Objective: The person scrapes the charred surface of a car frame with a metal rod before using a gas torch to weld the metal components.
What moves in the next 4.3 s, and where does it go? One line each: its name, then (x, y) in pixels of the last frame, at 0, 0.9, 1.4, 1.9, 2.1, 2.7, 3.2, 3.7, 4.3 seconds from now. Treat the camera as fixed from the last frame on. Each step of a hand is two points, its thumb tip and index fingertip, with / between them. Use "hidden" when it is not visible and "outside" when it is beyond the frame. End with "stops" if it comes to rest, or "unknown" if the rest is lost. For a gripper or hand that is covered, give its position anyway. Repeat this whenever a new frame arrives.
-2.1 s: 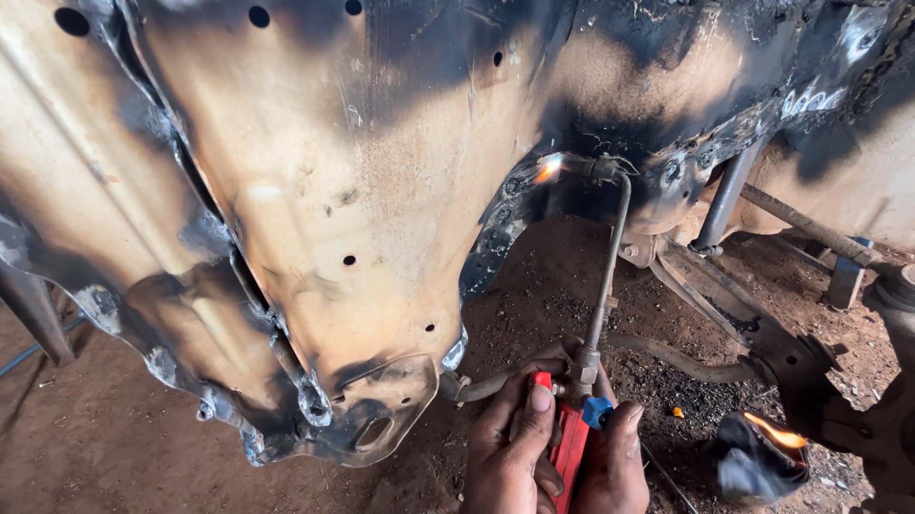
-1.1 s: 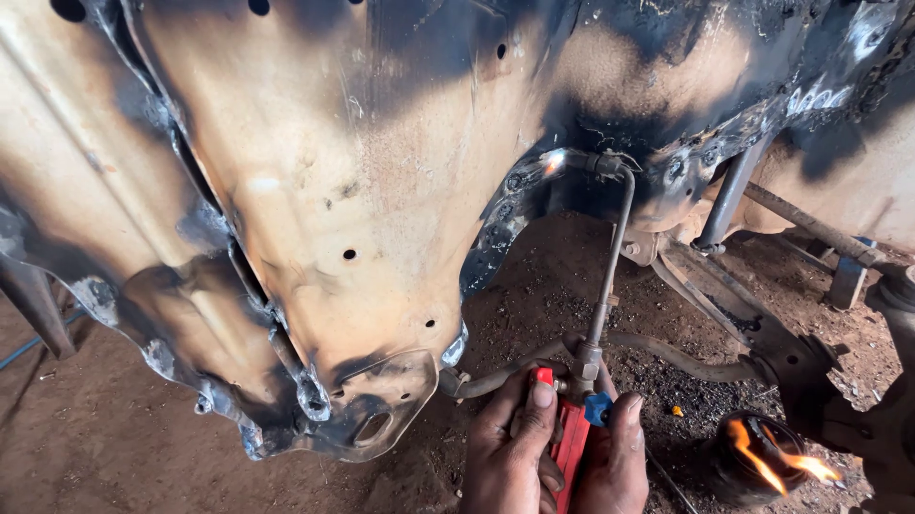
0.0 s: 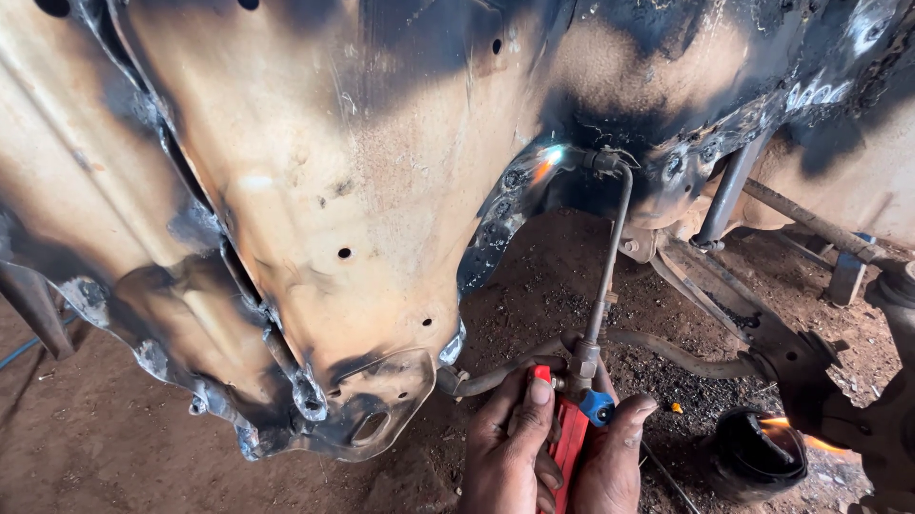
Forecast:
left hand: (542, 381)/(560, 367) (546, 377)/(569, 357) (547, 381)/(559, 354) (548, 382)/(559, 352) (549, 380)/(560, 354) (548, 377)/(569, 349) (539, 370)/(533, 361) (539, 381)/(561, 374) (533, 382)/(555, 359)
right hand: (661, 405)/(585, 352) (667, 402)/(572, 345) (665, 402)/(572, 345) (667, 401)/(572, 345) (666, 400)/(572, 346) (641, 400)/(572, 342) (624, 375)/(558, 368) (603, 384)/(554, 342) (626, 393)/(572, 341)

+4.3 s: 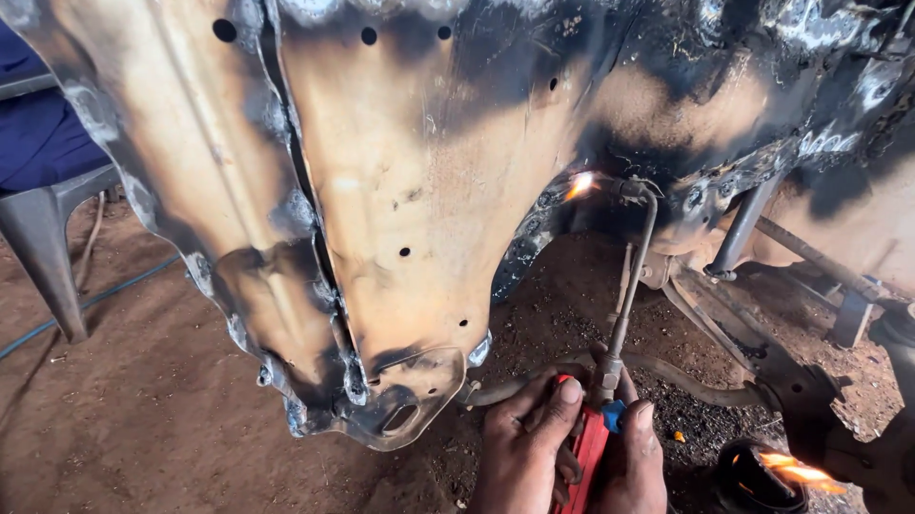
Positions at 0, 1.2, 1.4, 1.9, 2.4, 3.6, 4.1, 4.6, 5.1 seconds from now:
right hand: (657, 404)/(603, 355) (662, 411)/(605, 359) (661, 410)/(605, 359) (672, 416)/(606, 359) (672, 417)/(605, 360) (676, 415)/(605, 358) stops

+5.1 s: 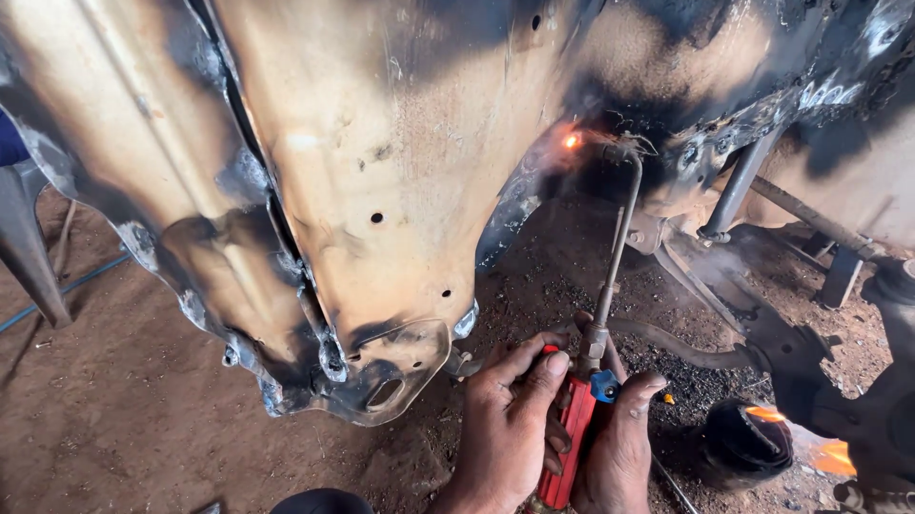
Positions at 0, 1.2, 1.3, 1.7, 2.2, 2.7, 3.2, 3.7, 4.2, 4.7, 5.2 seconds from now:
gas torch with red handle: (599, 324) (615, 321) (622, 331) (623, 330) (617, 330) (614, 326) (621, 332) (618, 331) stops
left hand: (559, 358)/(573, 347) (580, 354)/(587, 350) (584, 358)/(592, 352) (584, 356)/(591, 350) (576, 353)/(586, 357) (575, 354)/(583, 357) (582, 357)/(589, 362) (579, 357)/(584, 365) stops
right hand: (666, 380)/(588, 326) (616, 397)/(617, 344) (597, 401)/(611, 340) (626, 400)/(622, 340) (634, 393)/(615, 340) (633, 393)/(609, 339) (672, 389)/(607, 331) (669, 382)/(604, 332) stops

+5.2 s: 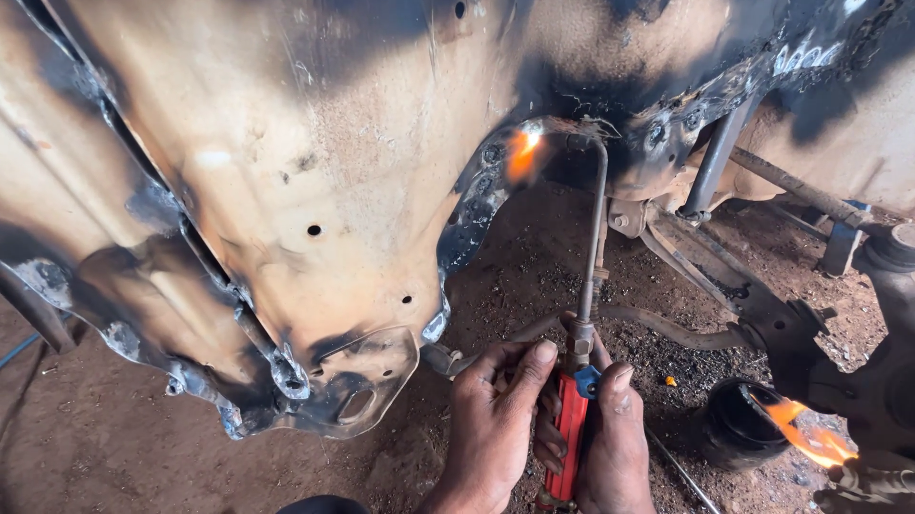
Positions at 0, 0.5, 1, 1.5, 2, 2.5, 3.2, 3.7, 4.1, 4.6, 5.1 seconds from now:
right hand: (634, 369)/(575, 324) (634, 366)/(573, 324) (628, 363)/(572, 325) (633, 366)/(575, 326) (635, 360)/(568, 327) (651, 362)/(567, 327) (651, 360)/(565, 326) (648, 360)/(565, 324) (651, 364)/(565, 327) (599, 400)/(567, 327) (618, 384)/(593, 337)

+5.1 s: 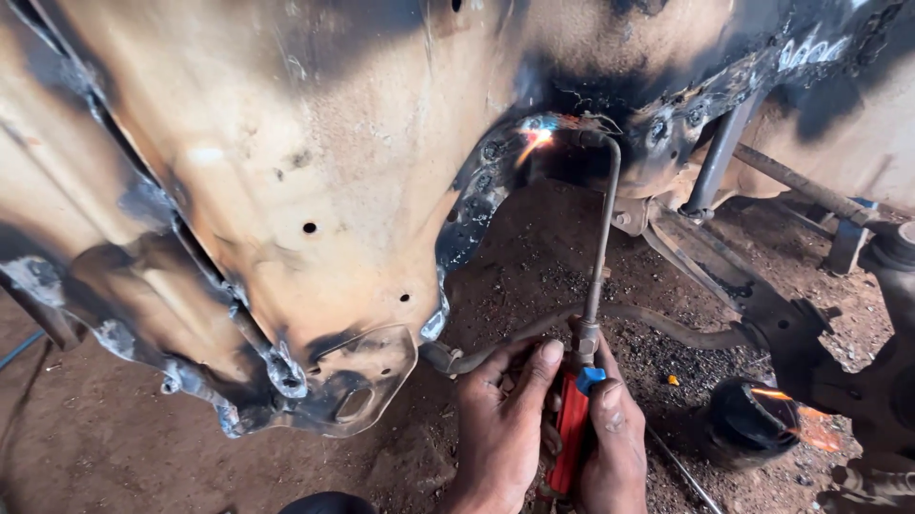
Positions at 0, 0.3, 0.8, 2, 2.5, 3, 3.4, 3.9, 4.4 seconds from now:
right hand: (614, 379)/(590, 332) (616, 377)/(582, 330) (618, 376)/(577, 330) (622, 372)/(576, 323) (623, 368)/(576, 323) (626, 370)/(574, 325) stops

